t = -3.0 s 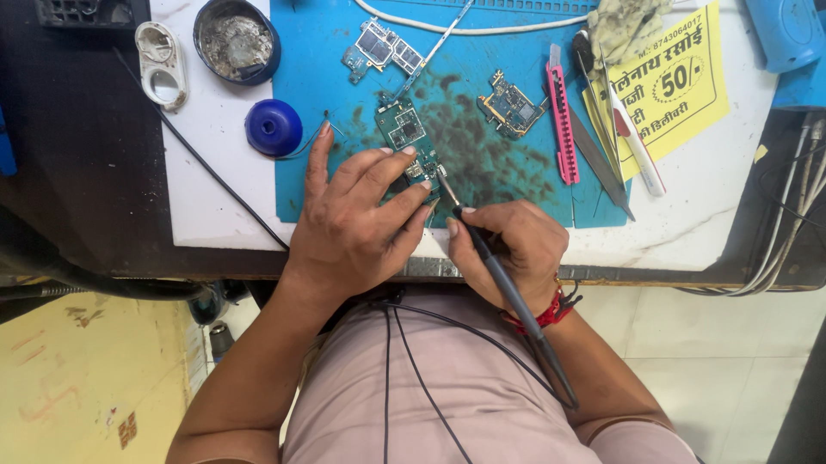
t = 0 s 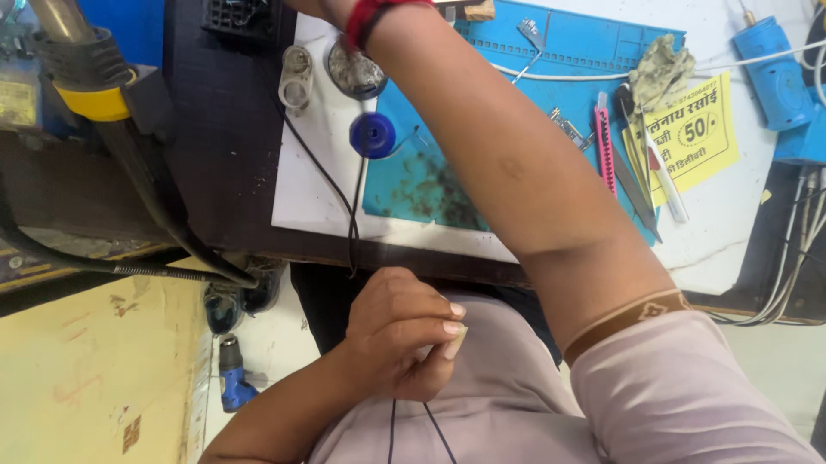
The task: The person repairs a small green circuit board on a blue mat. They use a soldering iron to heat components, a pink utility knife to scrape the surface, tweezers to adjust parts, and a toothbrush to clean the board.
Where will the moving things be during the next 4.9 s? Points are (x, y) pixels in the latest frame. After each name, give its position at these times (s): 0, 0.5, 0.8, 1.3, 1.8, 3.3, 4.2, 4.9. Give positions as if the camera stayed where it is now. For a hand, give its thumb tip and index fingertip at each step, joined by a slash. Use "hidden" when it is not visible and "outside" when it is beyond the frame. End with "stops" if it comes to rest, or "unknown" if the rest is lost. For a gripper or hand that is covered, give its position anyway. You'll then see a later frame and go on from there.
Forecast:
small green circuit board: (445, 161) (445, 161) (445, 161) (445, 161) (478, 166) stops
white and red toothbrush: (654, 160) (654, 160) (654, 160) (654, 160) (735, 141) (524, 220) (508, 246) (510, 239)
metal tweezers: (639, 161) (639, 161) (639, 161) (639, 161) (675, 156) (656, 181) stops
crumpled yellowish rag: (659, 73) (659, 73) (659, 73) (659, 73) (734, 62) (670, 105) stops
left hand: (455, 324)/(451, 325) (466, 331)/(468, 329) (471, 331)/(474, 326) (466, 241)/(467, 210) (486, 213)/(471, 166) (483, 209)/(475, 181) (467, 212)/(475, 181) (465, 210)/(474, 179)

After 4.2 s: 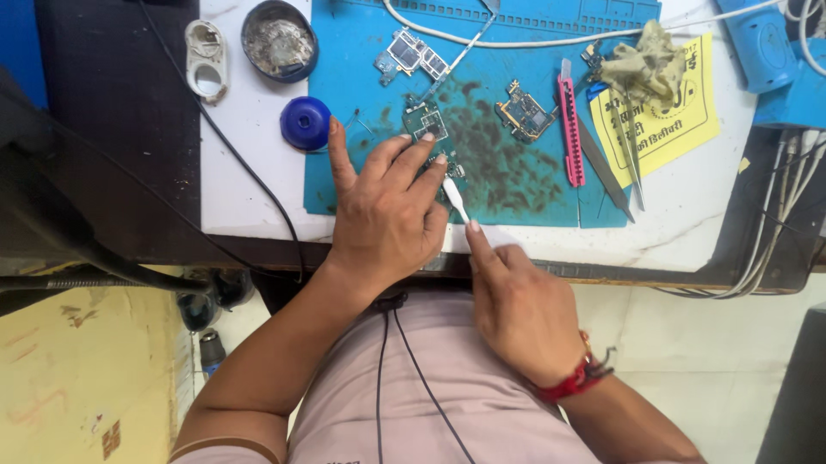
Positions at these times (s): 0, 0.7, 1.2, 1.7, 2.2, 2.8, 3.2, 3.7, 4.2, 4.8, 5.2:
white and red toothbrush: (476, 232) (477, 224) (470, 190) (473, 188) (487, 217) (463, 178) (465, 182) (480, 211) (463, 182) (485, 216) (489, 221)
right hand: (480, 272)/(473, 222) (476, 260)/(472, 207) (479, 242)/(473, 192) (481, 238)/(472, 189) (485, 246)/(476, 198) (472, 232)/(464, 184) (474, 237)/(465, 188) (478, 244)/(470, 196) (473, 231)/(462, 182) (486, 247)/(474, 200) (487, 248)/(477, 201)

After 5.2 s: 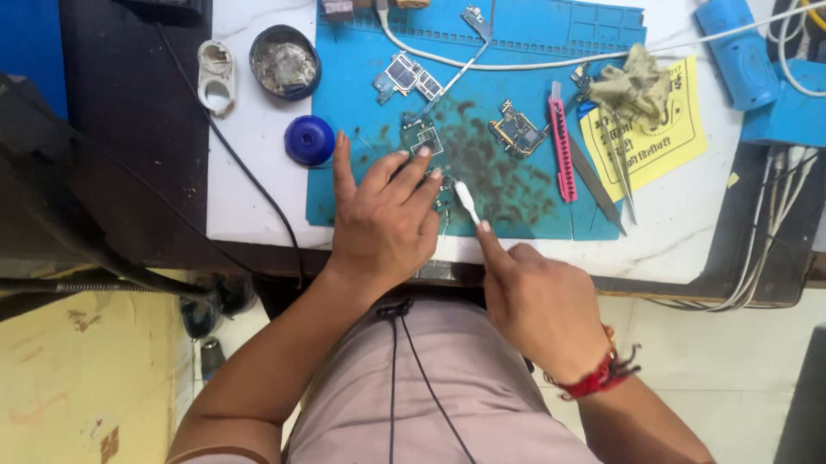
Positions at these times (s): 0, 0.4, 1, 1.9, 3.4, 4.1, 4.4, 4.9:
white and red toothbrush: (485, 233) (485, 234) (462, 203) (494, 252) (691, 176) stops
metal tweezers: (622, 169) (622, 169) (622, 169) (622, 169) (663, 207) (590, 249) (534, 248) (577, 228)
left hand: (431, 205)/(436, 175) (431, 206)/(436, 176) (426, 206)/(431, 177) (426, 202)/(433, 175) (460, 215)/(427, 193) (449, 224)/(449, 154) (464, 246)/(460, 234) (460, 246)/(439, 231)
right hand: (484, 260)/(475, 213) (483, 261)/(474, 213) (472, 259)/(464, 213) (509, 283)/(502, 250) (662, 214)/(679, 202) (537, 219)/(542, 206) (498, 245)/(502, 230) (537, 225)/(546, 213)

